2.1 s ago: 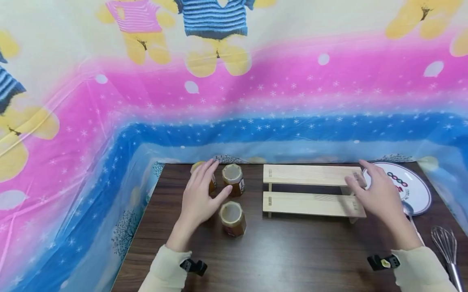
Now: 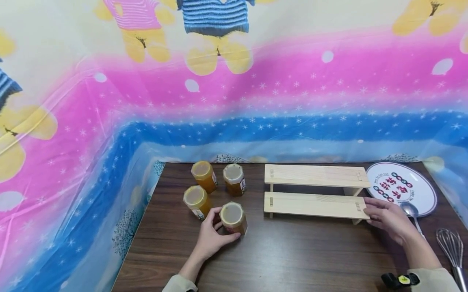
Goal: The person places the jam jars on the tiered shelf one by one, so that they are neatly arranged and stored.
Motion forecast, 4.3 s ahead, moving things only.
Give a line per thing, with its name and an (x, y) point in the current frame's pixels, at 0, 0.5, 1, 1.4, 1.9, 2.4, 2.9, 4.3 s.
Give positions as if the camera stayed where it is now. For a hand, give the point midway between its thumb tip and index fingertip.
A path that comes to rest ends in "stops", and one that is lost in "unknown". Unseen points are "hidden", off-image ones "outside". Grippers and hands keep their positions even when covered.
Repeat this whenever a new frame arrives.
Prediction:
brown jam jar with pink label: (233, 219) (234, 219) (242, 214) (256, 201) (291, 181) (325, 165) (345, 160) (347, 162)
left hand: (229, 217) (230, 218) (238, 214) (251, 202) (285, 183) (316, 169) (335, 163) (335, 163)

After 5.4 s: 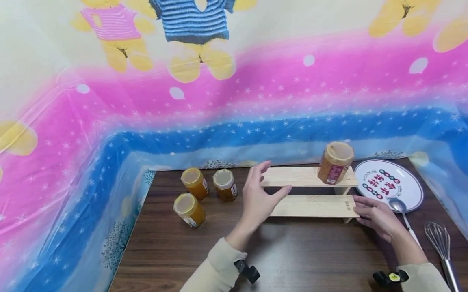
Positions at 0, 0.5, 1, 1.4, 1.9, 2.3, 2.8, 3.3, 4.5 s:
yellow jam jar with white label: (189, 210) (189, 210) (189, 210) (189, 210) (189, 208) (189, 208) (188, 208) (189, 208) (221, 180)
left hand: (275, 172) (228, 175) (191, 191) (182, 202) (187, 210) (188, 209) (188, 208) (189, 208) (220, 182)

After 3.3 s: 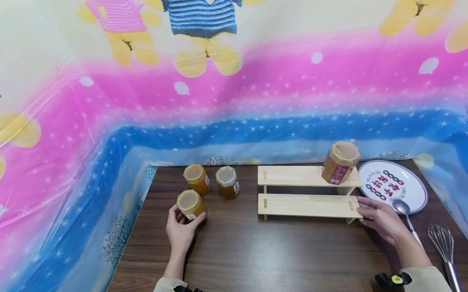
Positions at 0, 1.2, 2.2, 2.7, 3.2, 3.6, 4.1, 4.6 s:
yellow jam jar with white label: (191, 205) (225, 177) (279, 159) (291, 158) (295, 160) stops
left hand: (191, 205) (224, 179) (275, 162) (286, 162) (289, 163) (289, 164) (288, 163) (272, 160)

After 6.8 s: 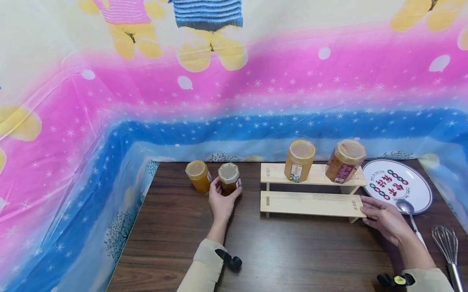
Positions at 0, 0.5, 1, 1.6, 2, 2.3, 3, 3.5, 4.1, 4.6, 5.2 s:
dark jam jar with whitish lid: (230, 178) (230, 178) (230, 179) (235, 183) (242, 185) (261, 189) (304, 193) (328, 195) (340, 197) stops
left hand: (226, 180) (227, 180) (228, 181) (231, 184) (239, 187) (256, 191) (295, 193) (318, 196) (329, 196) stops

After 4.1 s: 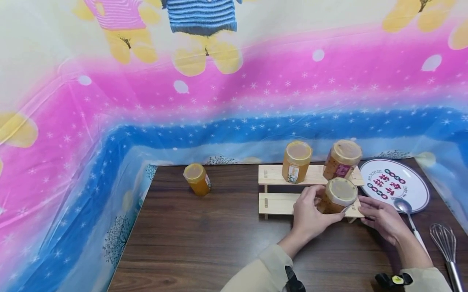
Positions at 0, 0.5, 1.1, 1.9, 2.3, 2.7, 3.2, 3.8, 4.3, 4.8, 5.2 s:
left hand: (326, 197) (328, 196) (328, 197) (292, 195) (256, 186) (218, 182) (198, 183) (196, 179) (197, 179) (199, 181) (205, 182)

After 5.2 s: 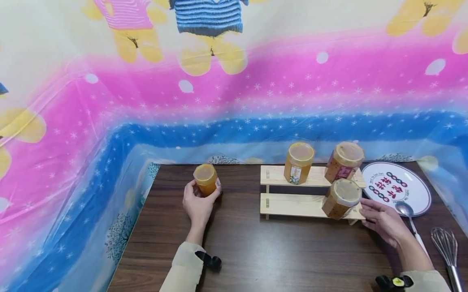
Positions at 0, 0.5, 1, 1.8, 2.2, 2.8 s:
orange jam jar with yellow lid: (207, 180) (221, 182) (246, 189) (282, 193) (293, 195) (294, 196)
left hand: (207, 182) (221, 185) (244, 191) (277, 195) (287, 196) (288, 196)

